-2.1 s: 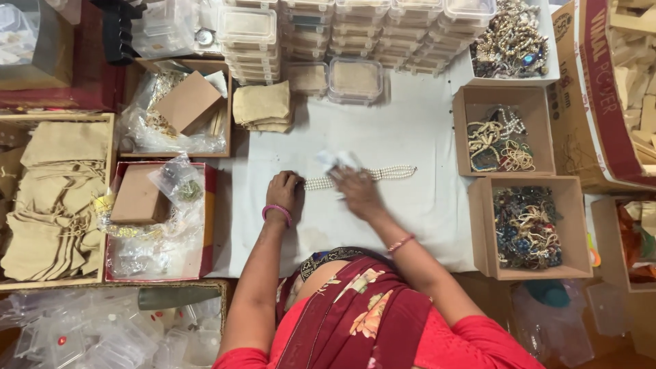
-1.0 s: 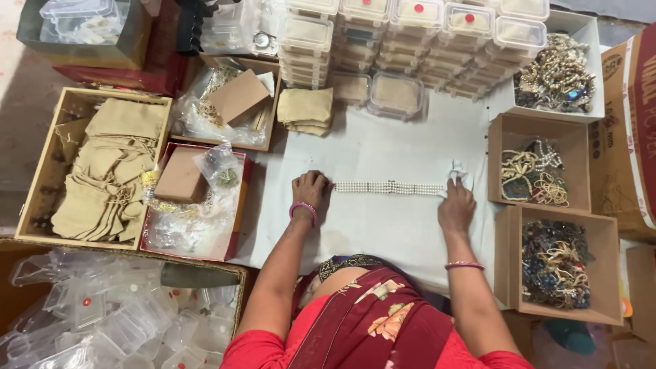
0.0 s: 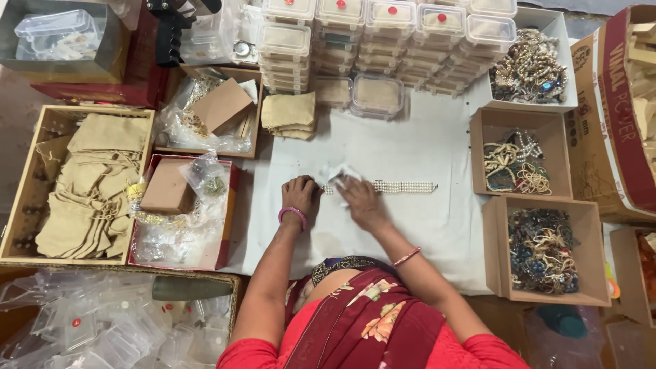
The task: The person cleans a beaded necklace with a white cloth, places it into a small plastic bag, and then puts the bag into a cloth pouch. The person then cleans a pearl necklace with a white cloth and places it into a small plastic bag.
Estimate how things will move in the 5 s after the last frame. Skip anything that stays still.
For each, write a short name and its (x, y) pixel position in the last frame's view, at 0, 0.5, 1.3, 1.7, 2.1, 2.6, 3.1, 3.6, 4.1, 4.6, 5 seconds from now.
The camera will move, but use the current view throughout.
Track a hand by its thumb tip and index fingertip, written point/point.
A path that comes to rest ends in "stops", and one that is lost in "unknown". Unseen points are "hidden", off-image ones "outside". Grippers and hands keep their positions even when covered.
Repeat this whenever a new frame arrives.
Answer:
multi-strand pearl necklace: (378, 187) (378, 189) (377, 191) (377, 191) (375, 197) (377, 196) (379, 193) (360, 192) (376, 192) stops
white cleaning cloth: (341, 175) (470, 187) (471, 199) (471, 199) (471, 199) (471, 199) (469, 189) (374, 181) (397, 172) (425, 172) (398, 186)
right hand: (358, 196)/(346, 182) (454, 200)/(459, 186) (422, 200)/(425, 190) (423, 194)/(426, 186) (428, 194)/(427, 188) (435, 190)/(438, 188) (448, 193)/(452, 181) (379, 205)/(363, 189) (403, 189)/(390, 174) (414, 186)/(409, 172) (399, 203)/(389, 191)

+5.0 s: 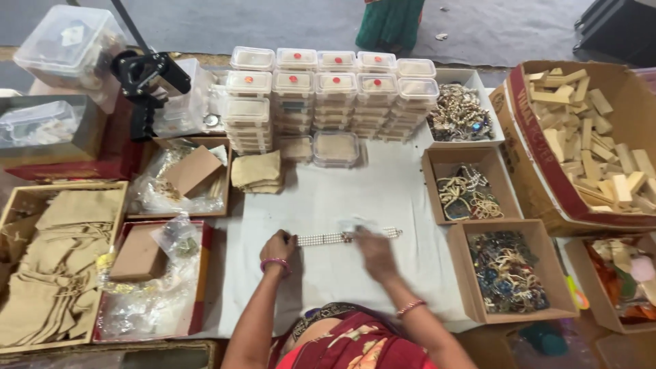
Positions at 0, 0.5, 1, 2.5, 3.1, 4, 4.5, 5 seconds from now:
multi-strand pearl necklace: (344, 238) (381, 234) (351, 239) (351, 235) (353, 233) stops
white cleaning cloth: (361, 225) (336, 229) (409, 217) (379, 209) (397, 225) (405, 223) (379, 215) (383, 215)
left hand: (295, 236)/(288, 239) (299, 237)/(291, 241) (300, 236)/(293, 239) (305, 244)/(304, 232) (303, 245)/(304, 238) stops
right hand: (367, 244)/(356, 233) (317, 250)/(314, 229) (395, 235)/(398, 221) (379, 232)/(373, 218) (402, 245)/(394, 232) (403, 243)/(400, 227) (385, 234)/(370, 221) (388, 234)/(379, 222)

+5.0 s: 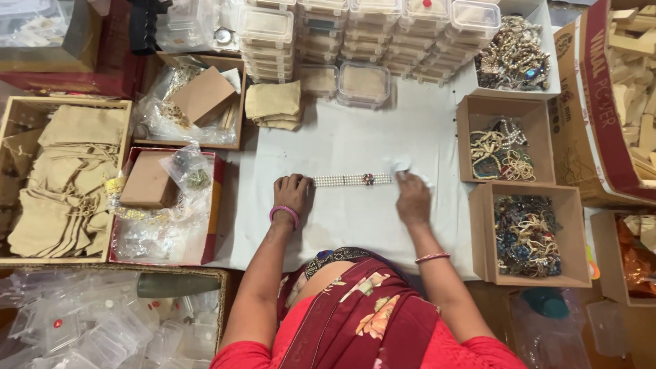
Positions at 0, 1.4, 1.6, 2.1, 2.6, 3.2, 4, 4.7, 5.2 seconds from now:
multi-strand pearl necklace: (367, 179) (368, 183) (370, 186) (376, 191) (371, 167) (370, 185) (373, 200) (362, 164) (375, 181)
white cleaning cloth: (404, 168) (440, 185) stops
left hand: (310, 186)/(310, 181) (357, 192)/(360, 178) (356, 182)/(356, 181) (366, 196)/(368, 202) (370, 167)/(381, 169) (360, 183)/(358, 174) (376, 194)/(376, 202) (364, 167)/(367, 160) (374, 200)/(380, 175)
right hand: (404, 188)/(396, 174) (377, 181)/(366, 165) (372, 189)/(360, 176) (379, 188)/(369, 174) (365, 188)/(365, 179) (377, 189)/(381, 164) (387, 189)/(368, 180) (367, 186)/(361, 179) (372, 194)/(374, 185)

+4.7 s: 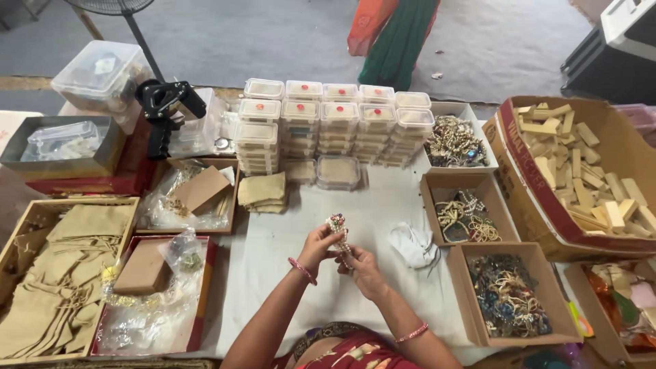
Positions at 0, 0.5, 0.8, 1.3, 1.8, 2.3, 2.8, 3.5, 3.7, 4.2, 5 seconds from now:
multi-strand pearl necklace: (339, 232) (353, 245) (347, 247) (353, 246) (355, 254) (350, 257) (354, 264) (357, 263) (357, 266) (353, 273) (330, 275)
left hand: (341, 233)/(344, 228) (353, 262)/(355, 239) (346, 263)/(350, 238) (348, 248)/(357, 249) (346, 247)/(355, 260) (339, 245)/(348, 256) (342, 252)/(347, 256) (351, 266)/(348, 260) (352, 271)/(347, 264) (350, 276)/(346, 267) (269, 242)/(267, 239)
right hand: (346, 251)/(340, 246) (352, 258)/(353, 250) (347, 265)/(346, 254) (347, 265)/(350, 253) (345, 261)/(352, 240) (344, 263)/(344, 246) (352, 252)/(359, 238) (353, 251)/(361, 243) (353, 256)/(362, 249) (356, 262)/(356, 258) (329, 258)/(325, 254)

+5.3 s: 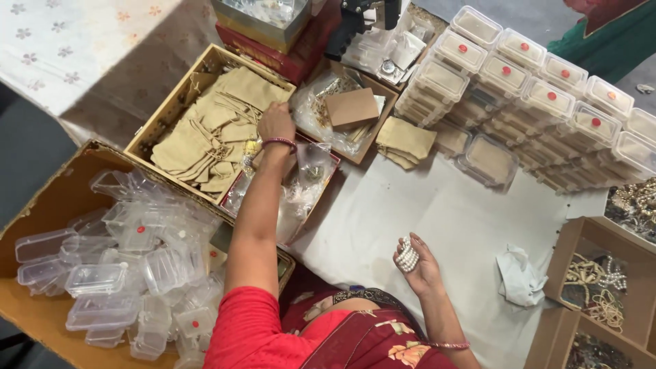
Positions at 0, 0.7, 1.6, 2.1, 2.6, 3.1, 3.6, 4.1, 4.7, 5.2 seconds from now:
multi-strand pearl necklace: (407, 255) (408, 265) (442, 283) (452, 267) (457, 277) (448, 278) (450, 282) (443, 280) (434, 283) (433, 283)
small clear plastic bag: hidden hidden (439, 241) (442, 246) (442, 242) (430, 222) (404, 193) (408, 213) stops
left hand: (283, 112)/(289, 109) (283, 100)/(276, 101) (443, 239)/(448, 225) (445, 253)/(440, 235) (440, 219)/(438, 213) (419, 233)/(432, 229) (410, 220)/(410, 195) (398, 207)/(399, 188) (411, 238)/(408, 224) (416, 242)/(417, 235)
right hand: (414, 240)/(411, 233) (416, 249)/(413, 242) (452, 267)/(450, 255) (444, 267)/(456, 248) (457, 264)/(477, 250) (455, 265)/(450, 255) (459, 269)/(454, 260) (450, 266)/(445, 256) (441, 269)/(435, 259) (442, 268)/(437, 259)

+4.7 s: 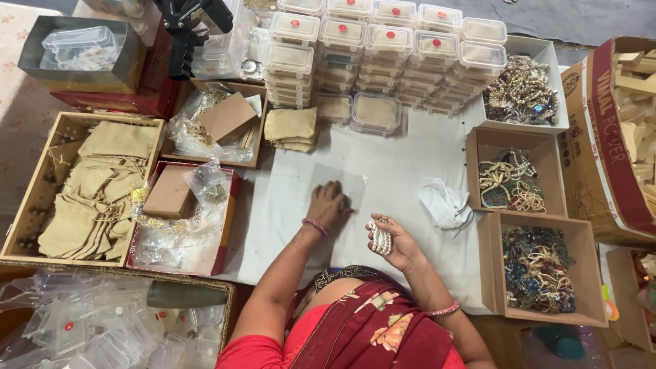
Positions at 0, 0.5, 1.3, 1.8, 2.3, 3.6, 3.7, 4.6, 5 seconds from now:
multi-strand pearl necklace: (380, 238) (379, 238) (375, 233) (375, 229) (382, 212) (378, 211) (379, 212) (398, 210) (378, 218)
small clear plastic bag: (339, 184) (338, 186) (354, 201) (350, 185) (374, 204) (377, 208) (378, 210) (394, 208) (374, 212)
left hand: (349, 207)/(341, 195) (355, 208)/(354, 201) (360, 193)/(365, 193) (364, 196)/(368, 190) (365, 212)/(382, 194) (376, 213)/(375, 198) (372, 206)/(377, 197) (391, 217)/(377, 190) (369, 214)/(371, 191)
right hand: (380, 223)/(373, 216) (381, 222)/(375, 215) (367, 238)/(367, 217) (369, 234)/(370, 213) (376, 212)/(390, 196) (378, 214)/(380, 206) (377, 214)/(379, 203) (396, 206)/(398, 198) (384, 213)/(395, 207)

